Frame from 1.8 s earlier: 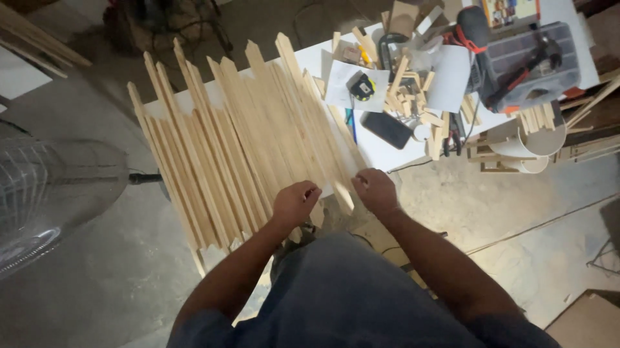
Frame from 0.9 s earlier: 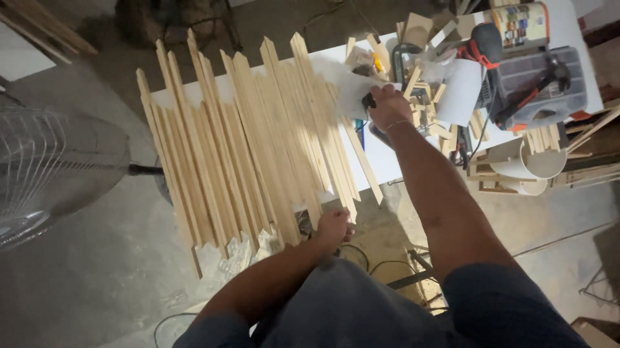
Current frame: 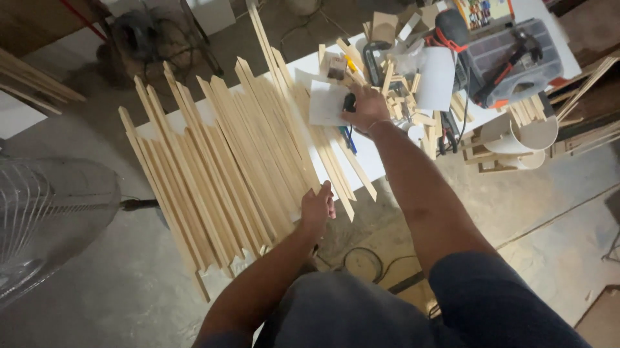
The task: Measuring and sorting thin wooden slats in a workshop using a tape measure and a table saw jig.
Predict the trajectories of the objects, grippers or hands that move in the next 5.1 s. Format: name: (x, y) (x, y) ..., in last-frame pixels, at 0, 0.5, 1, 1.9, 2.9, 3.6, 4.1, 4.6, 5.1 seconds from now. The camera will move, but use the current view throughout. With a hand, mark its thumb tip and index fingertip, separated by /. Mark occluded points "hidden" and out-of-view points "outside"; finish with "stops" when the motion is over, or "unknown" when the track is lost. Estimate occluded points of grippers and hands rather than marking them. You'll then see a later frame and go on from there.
black and yellow tape measure: (351, 102) (423, 227) outside outside hidden outside outside outside outside
thin mitered wooden slat: (286, 97) (386, 148) (494, 306) outside outside outside outside outside outside
left hand: (329, 183)/(332, 200) (392, 237)/(380, 241) outside outside outside outside outside outside outside
right hand: (342, 119)/(351, 89) (397, 223)/(404, 203) outside outside outside outside outside outside outside

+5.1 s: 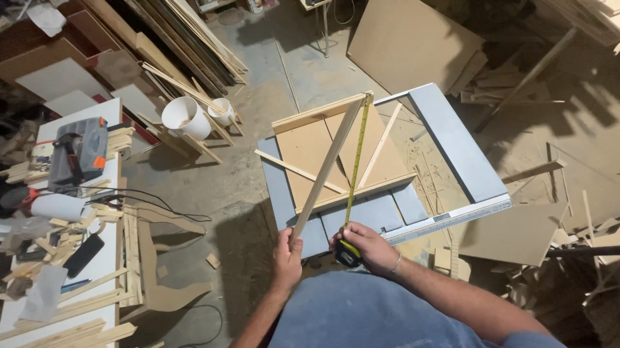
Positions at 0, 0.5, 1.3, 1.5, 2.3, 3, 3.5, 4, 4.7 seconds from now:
thin mitered wooden slat: (325, 172) (324, 172) (325, 172) (326, 172) (199, 168) (217, 188) (219, 191) (219, 192) (216, 195)
left hand: (299, 239)/(296, 234) (301, 239)/(296, 234) (303, 239)/(300, 235) (304, 237)/(301, 234) (224, 182)/(228, 186) (213, 194)/(221, 189) (216, 196)/(223, 192) (219, 198)/(226, 196) (219, 202)/(226, 201)
right hand: (343, 231)/(339, 238) (341, 233)/(338, 241) (341, 233)/(338, 240) (340, 231)/(336, 239) (339, 242)/(338, 244) (340, 243)/(338, 249) stops

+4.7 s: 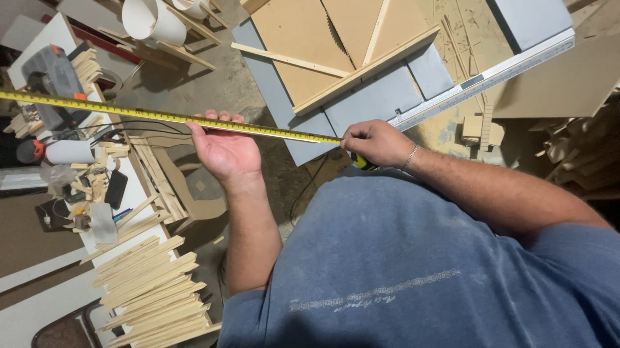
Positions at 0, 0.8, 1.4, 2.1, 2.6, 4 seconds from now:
black and yellow tape measure: (362, 160) (363, 162) (377, 160) (436, 146) (399, 158) (316, 269)
thin mitered wooden slat: (174, 120) (175, 120) (201, 116) (345, 125) stops
left hand: (192, 124)/(201, 120) (194, 125)/(202, 120) (235, 119)/(243, 120) (370, 111)/(376, 112) (306, 187)/(309, 189) (204, 347)/outside
right hand: (346, 145)/(347, 151) (347, 146)/(348, 152) (360, 137)/(360, 145) (419, 131)/(420, 140) (380, 148)/(383, 160) (297, 258)/(304, 266)

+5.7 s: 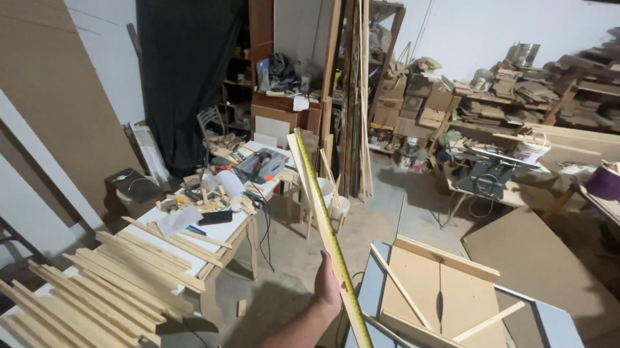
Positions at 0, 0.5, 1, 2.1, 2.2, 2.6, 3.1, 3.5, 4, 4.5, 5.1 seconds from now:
long pale wooden slat: (329, 246) (331, 244) (326, 236) (313, 218) (313, 219) (313, 219) (311, 220) (310, 220) (310, 222) stops
left hand: (322, 251)/(334, 252) (324, 245)/(348, 261) (322, 243)/(342, 254) (312, 228)/(329, 238) (313, 229)/(329, 238) (312, 231)/(328, 240) (310, 232)/(327, 241) (309, 232)/(326, 241) stops

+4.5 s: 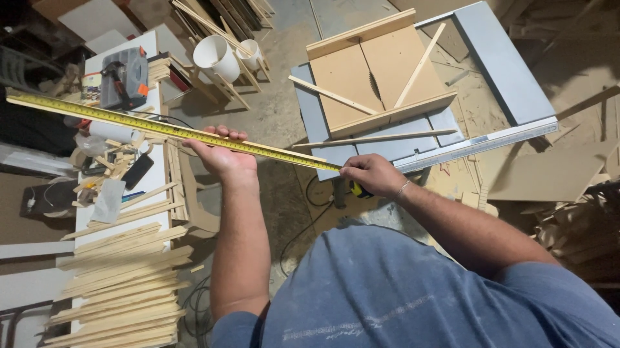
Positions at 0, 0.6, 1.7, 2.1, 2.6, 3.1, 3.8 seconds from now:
black and yellow tape measure: (360, 189) (359, 191) (366, 208) (332, 220) (316, 239) (309, 246) (321, 240)
long pale wooden slat: (170, 130) (171, 133) (169, 279) outside outside outside outside
left hand: (184, 139)/(210, 133) (185, 142)/(210, 136) (208, 266)/(187, 272) (180, 346)/outside outside outside (198, 283)/(210, 276)
right hand: (343, 169)/(344, 177) (343, 172)/(343, 180) (363, 210)/(352, 205) (316, 210)/(320, 219) (302, 227)/(305, 235) (308, 243)/(299, 244) (312, 231)/(309, 236)

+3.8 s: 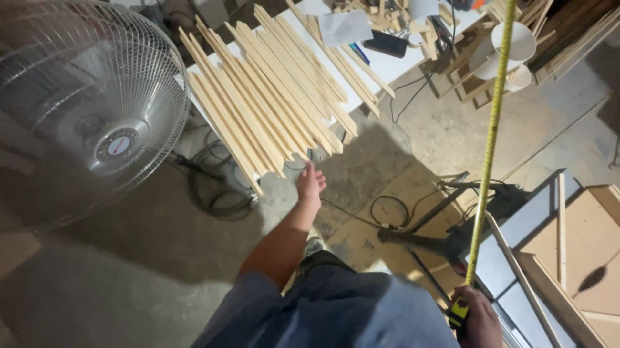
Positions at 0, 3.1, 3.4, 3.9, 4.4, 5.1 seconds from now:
black and yellow tape measure: (458, 311) outside outside outside outside outside
pale wooden slat: hidden (599, 199) (580, 152) (557, 162) (553, 167) (550, 172)
left hand: (309, 161)/(314, 167) (589, 203)/(592, 210) (567, 175)/(575, 179) (550, 173)/(556, 171) (546, 178)/(548, 170) (542, 181)/(546, 173)
right hand: (461, 297)/(452, 293) (510, 334)/(493, 336) (536, 338)/(525, 329) outside/(554, 342) outside/(555, 343) outside

